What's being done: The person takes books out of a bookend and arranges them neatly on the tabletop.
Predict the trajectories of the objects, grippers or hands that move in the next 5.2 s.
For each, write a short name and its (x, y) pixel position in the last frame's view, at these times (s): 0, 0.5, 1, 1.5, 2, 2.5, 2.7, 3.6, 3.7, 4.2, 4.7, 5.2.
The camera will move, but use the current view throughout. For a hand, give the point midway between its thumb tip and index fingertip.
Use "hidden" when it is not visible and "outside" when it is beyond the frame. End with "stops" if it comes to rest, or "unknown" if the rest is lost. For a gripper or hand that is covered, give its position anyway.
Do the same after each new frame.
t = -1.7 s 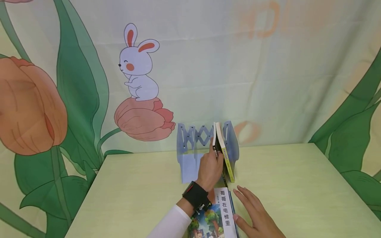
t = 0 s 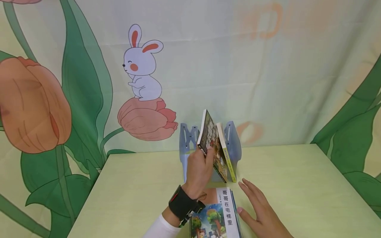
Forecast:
dark Sherlock Holmes book: (212, 143) (208, 141) (201, 137) (195, 136) (199, 143) (200, 153) (201, 157) (206, 170) (207, 174) (211, 186) (212, 193) (214, 197)
left hand: (204, 149) (198, 146) (192, 142) (183, 141) (185, 148) (186, 157) (186, 160) (188, 168) (188, 169) (191, 169) (193, 170) (194, 171)
right hand: (228, 186) (229, 181) (229, 176) (230, 173) (233, 169) (232, 167) (232, 167) (229, 168) stops

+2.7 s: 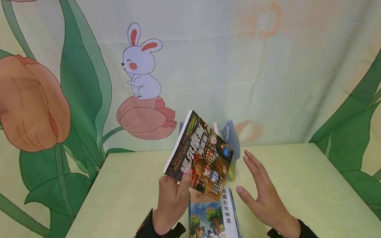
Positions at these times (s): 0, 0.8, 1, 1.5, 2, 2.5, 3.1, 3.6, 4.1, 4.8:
dark Sherlock Holmes book: (201, 156) (205, 169) (206, 173) (210, 184) (211, 192) (213, 196) (215, 191) (219, 186) (217, 195) (214, 208)
left hand: (186, 158) (187, 166) (187, 167) (190, 168) (193, 169) (193, 169) (193, 170) (195, 179) (192, 181) (186, 183)
right hand: (231, 166) (228, 167) (227, 167) (226, 169) (227, 168) (228, 169) (231, 169) (235, 166) (230, 172) (225, 184)

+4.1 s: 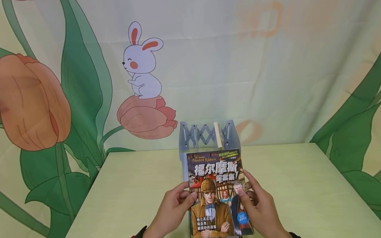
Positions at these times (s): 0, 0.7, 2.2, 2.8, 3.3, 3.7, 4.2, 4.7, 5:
dark Sherlock Holmes book: (218, 194) (214, 208) (214, 219) (213, 220) (214, 220) (214, 218) stops
left hand: (192, 180) (187, 182) (188, 195) (188, 197) (186, 195) (185, 191) (186, 186) (192, 183) (193, 179)
right hand: (230, 172) (225, 184) (222, 195) (222, 198) (222, 195) (222, 192) (223, 190) stops

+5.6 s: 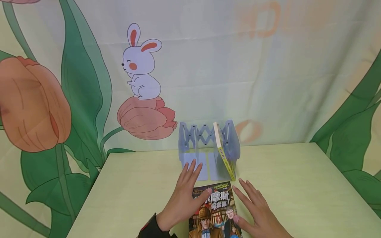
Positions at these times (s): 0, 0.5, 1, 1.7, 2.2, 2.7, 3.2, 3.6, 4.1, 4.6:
left hand: (201, 169) (209, 157) (214, 151) (217, 142) (220, 140) (214, 139) stops

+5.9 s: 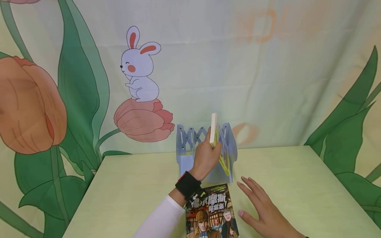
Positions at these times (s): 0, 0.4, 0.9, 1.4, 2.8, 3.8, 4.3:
yellow and white book: (219, 143) (219, 141) (218, 140) (217, 144) (215, 154) (216, 166) (212, 170)
left hand: (208, 132) (207, 130) (205, 131) (203, 135) (197, 153) (196, 164) (189, 161)
right hand: (228, 186) (228, 177) (232, 163) (233, 153) (228, 146) (227, 147) (224, 154)

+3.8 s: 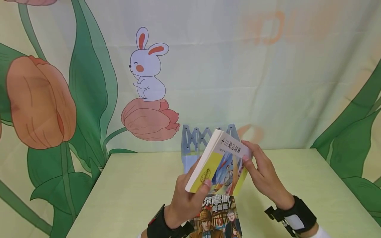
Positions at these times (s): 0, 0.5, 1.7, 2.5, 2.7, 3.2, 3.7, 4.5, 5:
yellow and white book: (221, 166) (217, 170) (214, 182) (216, 183) (215, 186) (217, 196) (217, 204) (217, 214) (217, 217)
left hand: (202, 163) (195, 160) (190, 156) (194, 162) (195, 169) (194, 176) (195, 181) (195, 190) (192, 190)
right hand: (232, 148) (229, 154) (225, 169) (227, 174) (227, 177) (225, 185) (224, 190) (222, 196) (223, 199)

